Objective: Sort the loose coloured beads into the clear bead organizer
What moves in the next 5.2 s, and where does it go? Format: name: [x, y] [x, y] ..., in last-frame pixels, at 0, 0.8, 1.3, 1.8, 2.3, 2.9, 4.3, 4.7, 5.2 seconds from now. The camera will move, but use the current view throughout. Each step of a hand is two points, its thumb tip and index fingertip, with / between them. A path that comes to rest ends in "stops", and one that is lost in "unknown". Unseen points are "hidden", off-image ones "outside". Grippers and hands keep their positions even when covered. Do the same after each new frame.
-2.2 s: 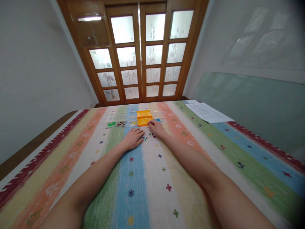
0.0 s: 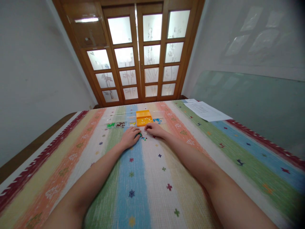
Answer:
left hand: [140, 135]/[142, 132] [137, 133]/[139, 132] [136, 133]/[138, 133] [136, 133]/[137, 134] [134, 132]/[134, 134] [125, 124]/[125, 125] [113, 123]/[111, 119] [129, 136]/[134, 134] [132, 135]/[133, 134]
right hand: [148, 130]/[146, 131] [148, 125]/[147, 125] [149, 122]/[148, 119] [147, 125]/[145, 121] [147, 125]/[145, 123] [147, 126]/[145, 124] [146, 128]/[143, 127] [145, 129]/[144, 132] [145, 130]/[145, 132]

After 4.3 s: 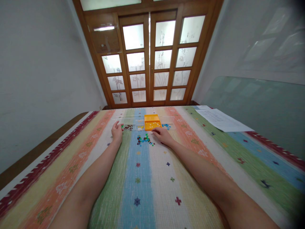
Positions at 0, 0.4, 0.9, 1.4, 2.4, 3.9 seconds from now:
left hand: [122, 125]/[120, 121] [137, 140]/[141, 138] [140, 139]/[140, 138] [129, 126]/[127, 126] [136, 140]/[138, 137] [140, 145]/[143, 143]
right hand: [154, 132]/[152, 132] [153, 134]/[152, 136] [153, 135]/[153, 137] [154, 134]/[154, 136] [154, 140]/[153, 139] [156, 141]/[154, 142]

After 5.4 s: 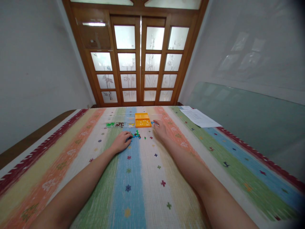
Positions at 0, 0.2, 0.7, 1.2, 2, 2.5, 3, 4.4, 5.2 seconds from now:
left hand: [131, 140]/[134, 138] [131, 140]/[134, 138] [131, 139]/[133, 136] [130, 138]/[132, 135] [132, 139]/[135, 136] [132, 139]/[134, 136] [131, 138]/[133, 137] [132, 137]/[135, 136] [109, 123]/[110, 122]
right hand: [155, 124]/[153, 121] [153, 126]/[150, 125] [141, 136]/[136, 133] [140, 134]/[137, 133] [145, 128]/[143, 126] [143, 130]/[141, 129] stops

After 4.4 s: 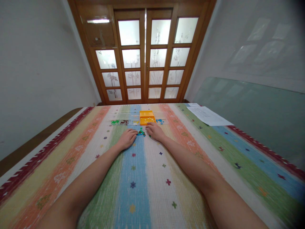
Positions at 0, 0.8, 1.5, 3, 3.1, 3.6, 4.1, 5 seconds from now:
left hand: [137, 135]/[140, 134] [114, 121]/[115, 120] [127, 130]/[129, 129] [135, 136]/[137, 137] [135, 136]/[137, 138] [134, 132]/[135, 134] [122, 124]/[122, 121] [134, 135]/[137, 131]
right hand: [147, 129]/[145, 129] [147, 129]/[145, 129] [138, 142]/[133, 139] [142, 133]/[139, 133] stops

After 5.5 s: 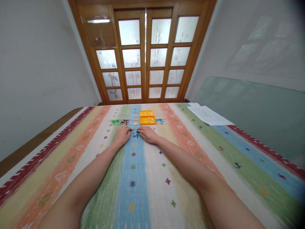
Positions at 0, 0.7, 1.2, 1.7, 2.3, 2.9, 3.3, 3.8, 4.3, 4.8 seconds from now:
left hand: [130, 131]/[133, 131] [132, 133]/[135, 131] [131, 131]/[134, 130] [122, 125]/[125, 120] [130, 133]/[132, 132] [132, 133]/[133, 133] [132, 133]/[134, 134] [125, 125]/[128, 123] [129, 131]/[131, 130] [130, 133]/[130, 133]
right hand: [139, 135]/[136, 132] [153, 121]/[150, 118] [154, 122]/[152, 122] [151, 124]/[149, 124] [150, 125]/[148, 125] [149, 126]/[148, 126] stops

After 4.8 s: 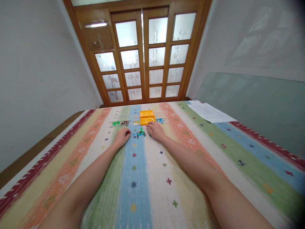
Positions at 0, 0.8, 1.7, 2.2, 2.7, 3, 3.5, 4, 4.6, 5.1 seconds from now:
left hand: [130, 134]/[131, 134] [126, 119]/[128, 119] [135, 131]/[137, 131] [133, 135]/[136, 134] [134, 134]/[135, 134] [135, 131]/[136, 132] [143, 130]/[142, 131] [143, 130]/[143, 131] [136, 134]/[137, 135] [138, 130]/[139, 129]
right hand: [148, 127]/[146, 128] [147, 128]/[146, 129] [139, 140]/[139, 139] [157, 119]/[156, 119] [161, 118]/[159, 118] [153, 123]/[151, 123] [143, 131]/[144, 131] [146, 129]/[146, 130] [167, 118]/[166, 118] [154, 123]/[152, 123]

